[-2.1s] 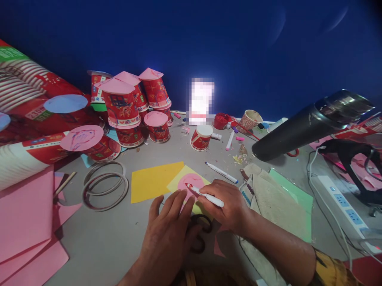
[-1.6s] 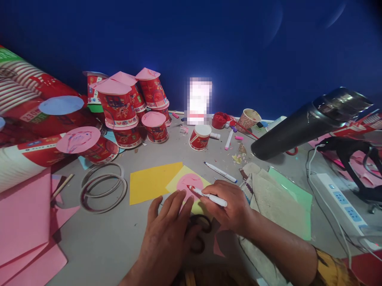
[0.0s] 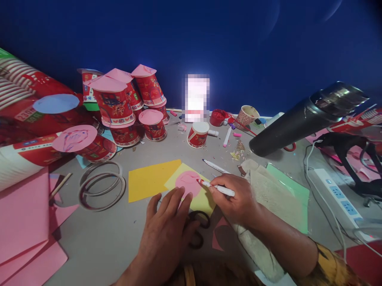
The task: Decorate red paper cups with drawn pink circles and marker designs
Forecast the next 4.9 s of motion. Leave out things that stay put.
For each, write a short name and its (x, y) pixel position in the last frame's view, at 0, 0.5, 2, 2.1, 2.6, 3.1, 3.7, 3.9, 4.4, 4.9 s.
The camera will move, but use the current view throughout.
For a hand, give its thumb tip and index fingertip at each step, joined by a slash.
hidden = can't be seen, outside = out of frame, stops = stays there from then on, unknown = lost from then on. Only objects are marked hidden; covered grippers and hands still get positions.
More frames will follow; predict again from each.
white marker with red tip: (215, 188) (219, 186) (200, 190) (201, 190) (203, 191) (208, 192) (216, 187) (217, 184) (218, 185) (228, 180)
right hand: (213, 185)/(211, 190) (215, 183)/(213, 187) (195, 192)/(193, 191) (195, 191)/(193, 190) (197, 192)/(195, 192) (202, 192)/(201, 193) (213, 186)/(210, 188) (214, 183)/(211, 186) (214, 183)/(211, 186) (223, 178)/(223, 183)

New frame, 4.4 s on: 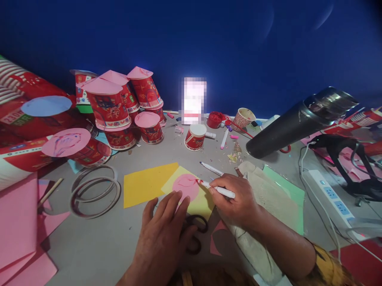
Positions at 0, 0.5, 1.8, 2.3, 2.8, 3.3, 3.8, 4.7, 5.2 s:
white marker with red tip: (215, 188) (226, 184) (206, 181) (202, 181) (201, 181) (204, 179) (200, 183) (199, 183) (202, 181)
right hand: (212, 186)/(209, 190) (220, 181)/(221, 186) (198, 180)/(199, 184) (193, 180)/(194, 183) (193, 181)/(192, 184) (195, 179)/(196, 183) (193, 183)/(192, 185) (192, 184)/(190, 185) (196, 181)/(194, 183)

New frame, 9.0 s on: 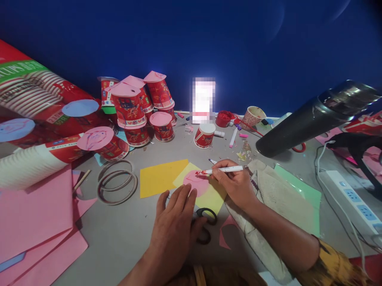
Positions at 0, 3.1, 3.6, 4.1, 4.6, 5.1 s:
white marker with red tip: (220, 170) (229, 160) (236, 159) (214, 182) (215, 180) (211, 182)

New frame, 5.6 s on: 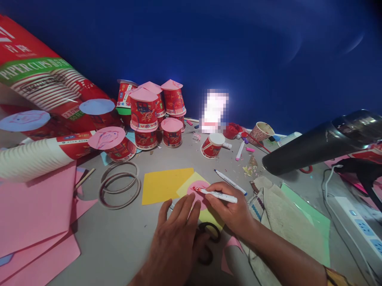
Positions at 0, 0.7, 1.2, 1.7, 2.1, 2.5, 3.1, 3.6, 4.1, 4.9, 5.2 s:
white marker with red tip: (215, 194) (218, 192) (222, 191) (221, 191) (222, 190) (224, 190) (225, 191) (231, 190) (231, 189) (246, 154) (250, 160)
right hand: (208, 195)/(205, 194) (210, 191)/(208, 192) (214, 189)/(213, 191) (213, 188)/(213, 192) (214, 188)/(213, 191) (216, 188)/(216, 192) (218, 189)/(218, 193) (223, 187)/(223, 192) (224, 185)/(224, 190) (249, 166)/(241, 157) (245, 168)/(240, 167)

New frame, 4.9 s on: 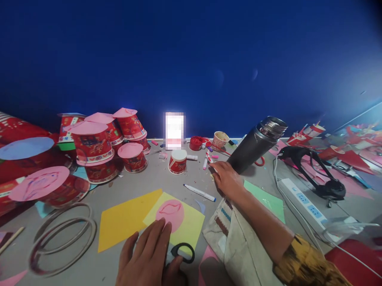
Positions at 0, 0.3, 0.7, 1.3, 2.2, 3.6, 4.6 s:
white marker with blue end: (199, 192) (199, 192) (200, 190) (196, 197) (190, 205) (186, 205) (187, 206)
right hand: (216, 173)/(208, 167) (211, 176)/(208, 177) (203, 192)/(207, 195) (196, 203)/(187, 196) (177, 207)/(180, 209) (175, 209)/(176, 212) (174, 209)/(175, 212)

